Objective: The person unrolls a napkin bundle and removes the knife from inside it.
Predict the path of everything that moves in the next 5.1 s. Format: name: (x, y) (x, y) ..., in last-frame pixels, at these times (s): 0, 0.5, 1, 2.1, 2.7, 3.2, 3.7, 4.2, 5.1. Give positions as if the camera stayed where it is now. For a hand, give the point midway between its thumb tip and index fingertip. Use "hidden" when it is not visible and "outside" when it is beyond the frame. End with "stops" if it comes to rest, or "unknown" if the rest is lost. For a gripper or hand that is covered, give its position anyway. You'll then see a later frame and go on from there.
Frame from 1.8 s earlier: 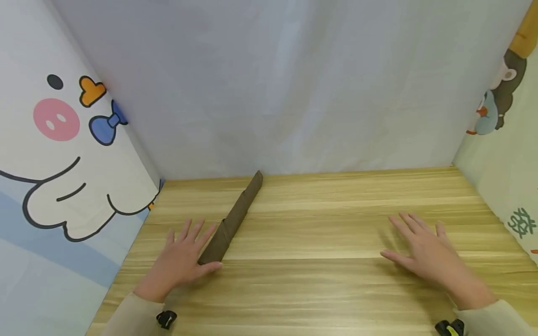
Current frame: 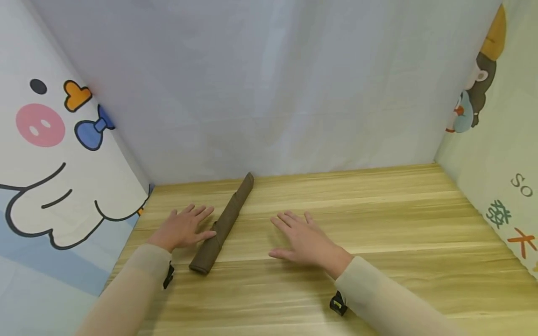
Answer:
brown rolled napkin bundle: (224, 224) (224, 224) (230, 227) (244, 229) (254, 231) stops
left hand: (215, 218) (217, 224) (224, 227) (238, 230) (249, 232) (248, 216) (255, 200) (256, 203) (257, 205)

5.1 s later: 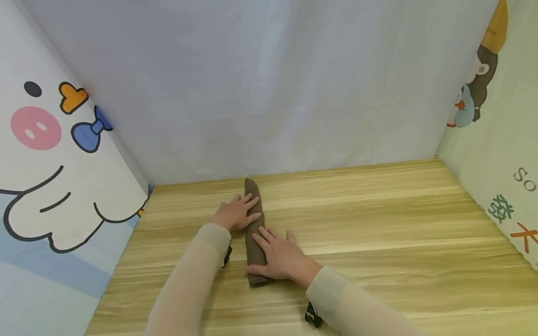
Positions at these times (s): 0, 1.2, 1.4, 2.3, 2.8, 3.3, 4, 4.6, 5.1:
brown rolled napkin bundle: (255, 232) (267, 240) (271, 242) (286, 245) (297, 246) (308, 245) (315, 244) stops
left hand: (257, 204) (266, 210) (269, 212) (283, 214) (293, 214) unknown
right hand: (248, 245) (261, 255) unknown

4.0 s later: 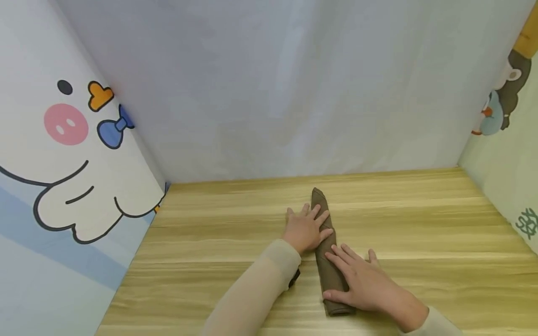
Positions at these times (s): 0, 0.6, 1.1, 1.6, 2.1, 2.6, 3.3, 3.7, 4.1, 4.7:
left hand: (323, 218) (323, 226) (329, 262) unknown
right hand: (317, 266) (330, 262) (339, 265) (338, 267) stops

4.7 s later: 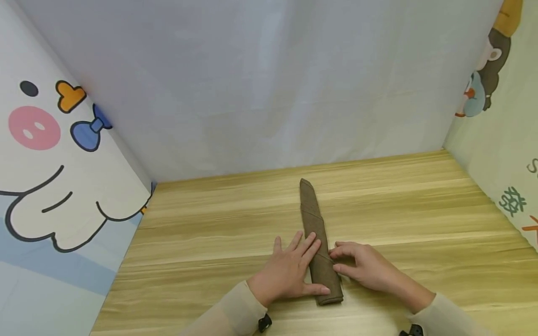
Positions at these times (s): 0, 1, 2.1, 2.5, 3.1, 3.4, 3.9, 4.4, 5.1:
right hand: (324, 256) (330, 261) (333, 268) (336, 266) (331, 248) (326, 252) (317, 237) (307, 230) (305, 231)

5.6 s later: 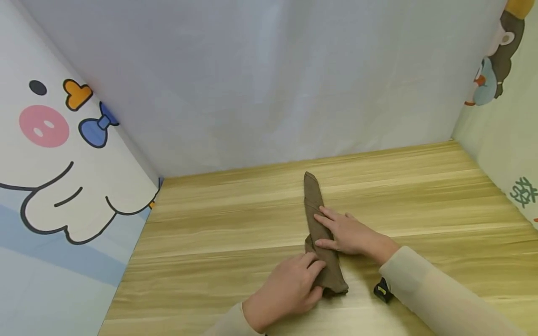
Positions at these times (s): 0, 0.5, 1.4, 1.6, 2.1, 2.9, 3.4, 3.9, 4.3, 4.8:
brown rolled napkin bundle: (322, 236) (322, 236) (320, 240) (319, 240) (318, 239) (304, 236) stops
left hand: (318, 267) (310, 257) (282, 266) (285, 266) (301, 267) (289, 267) (289, 267) (288, 269) (288, 270) (281, 264)

